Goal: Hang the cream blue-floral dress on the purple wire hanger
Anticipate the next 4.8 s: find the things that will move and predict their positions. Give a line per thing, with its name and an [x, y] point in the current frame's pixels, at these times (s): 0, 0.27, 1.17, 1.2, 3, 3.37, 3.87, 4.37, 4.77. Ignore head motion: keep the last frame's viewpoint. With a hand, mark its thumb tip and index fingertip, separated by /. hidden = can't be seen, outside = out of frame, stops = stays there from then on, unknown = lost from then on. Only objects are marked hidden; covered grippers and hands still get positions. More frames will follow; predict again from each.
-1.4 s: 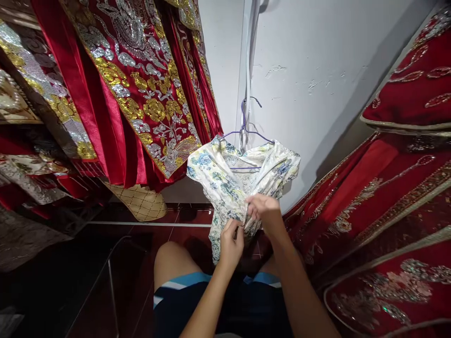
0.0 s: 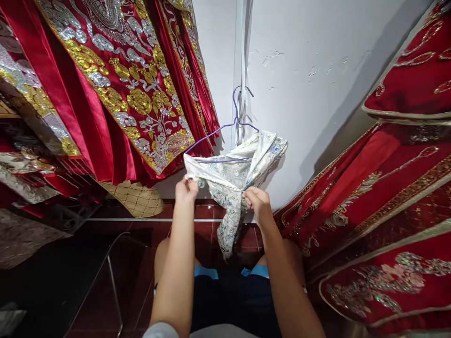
cream blue-floral dress: [236, 183] [248, 205] [239, 214] [236, 210] [239, 198] [243, 182] [180, 259] [239, 194] [231, 191]
purple wire hanger: [236, 137] [225, 134] [241, 137] [241, 137] [239, 135] [217, 121] [195, 199] [220, 164] [241, 134]
left hand: [190, 176]/[193, 177] [211, 193]/[213, 198] [210, 216]/[210, 221] [207, 212]/[207, 216] [197, 140]/[196, 149] [199, 134]/[194, 142] [221, 160]/[226, 176] unknown
right hand: [246, 193]/[247, 198] [264, 214]/[268, 223] unknown

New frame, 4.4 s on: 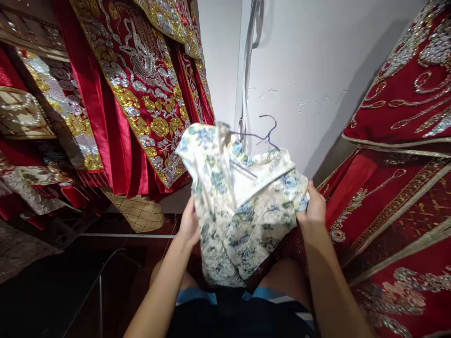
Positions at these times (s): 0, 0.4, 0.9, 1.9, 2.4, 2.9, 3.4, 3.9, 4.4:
cream blue-floral dress: [241, 208] [234, 205] [236, 203] [241, 201] [243, 209] [239, 196] [250, 242] [253, 259] [232, 217]
purple wire hanger: [225, 180] [243, 154] [249, 156] [250, 150] [250, 150] [242, 156] [248, 156] stops
right hand: [306, 180]/[299, 184] [295, 173]/[287, 177] [247, 227]/[250, 240] [250, 160]/[250, 164] [252, 160]/[251, 173] [249, 206]/[249, 216] [255, 236]/[265, 248] [254, 247]/[252, 245] [247, 172]/[249, 178]

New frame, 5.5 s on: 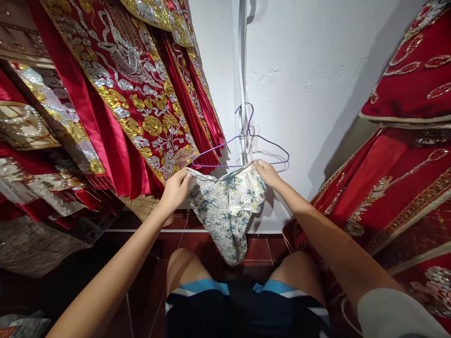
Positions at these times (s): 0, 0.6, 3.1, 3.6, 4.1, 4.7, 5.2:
cream blue-floral dress: [228, 205] [229, 218] hidden [235, 204] [241, 196] [243, 197] [240, 184]
left hand: [192, 174]/[195, 180] [213, 155]/[222, 147] unknown
right hand: [252, 162]/[255, 171] [261, 194]/[262, 175] [262, 228]/[257, 229] [251, 227]/[253, 241] [240, 209]/[242, 218] [245, 152]/[246, 158] [242, 183]/[248, 189]

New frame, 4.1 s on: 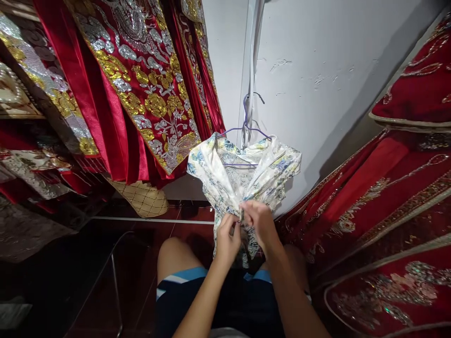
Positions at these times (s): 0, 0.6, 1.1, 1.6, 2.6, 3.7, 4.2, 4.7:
cream blue-floral dress: [242, 188] [246, 188] [242, 175] [258, 188] [253, 221] [245, 204] [254, 193] [248, 196]
purple wire hanger: [245, 141] [245, 141] [245, 136] [247, 142] [249, 139] [257, 142] [248, 135] [244, 136]
left hand: [238, 223]/[241, 226] [242, 179]/[246, 167] [196, 129]/[204, 136] [212, 190]/[215, 192] [239, 226]/[240, 221] [217, 151]/[224, 140] [204, 137]/[202, 137] [202, 139]/[205, 144]
right hand: [241, 200]/[242, 209] [252, 142]/[252, 149] [244, 175]/[249, 182] [265, 206]/[268, 216] [267, 184]/[265, 185] [269, 167]/[269, 164] [296, 146]/[301, 148] [317, 149]/[306, 156]

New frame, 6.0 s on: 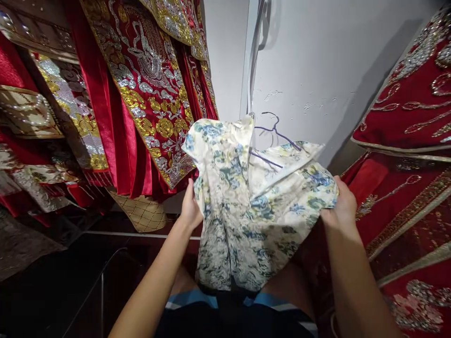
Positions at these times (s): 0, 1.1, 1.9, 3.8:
cream blue-floral dress: [250, 208] [230, 205] [250, 200] [254, 258]
right hand: [330, 176]/[323, 180] [248, 217]/[249, 228] [247, 208]/[251, 218] [262, 219]/[251, 227]

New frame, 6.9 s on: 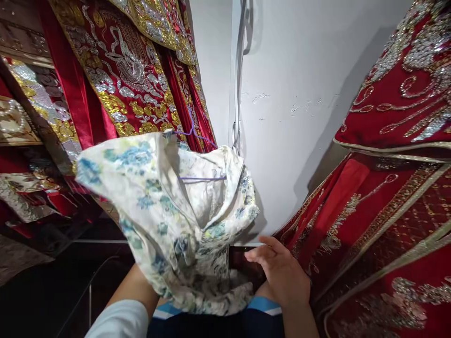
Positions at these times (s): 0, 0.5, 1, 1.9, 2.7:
cream blue-floral dress: hidden hidden [229, 215] [234, 209] [231, 199]
right hand: [284, 249]/[257, 241] [261, 238]/[247, 239] [241, 235]/[238, 247] [238, 178]/[235, 183] [240, 188]/[240, 196]

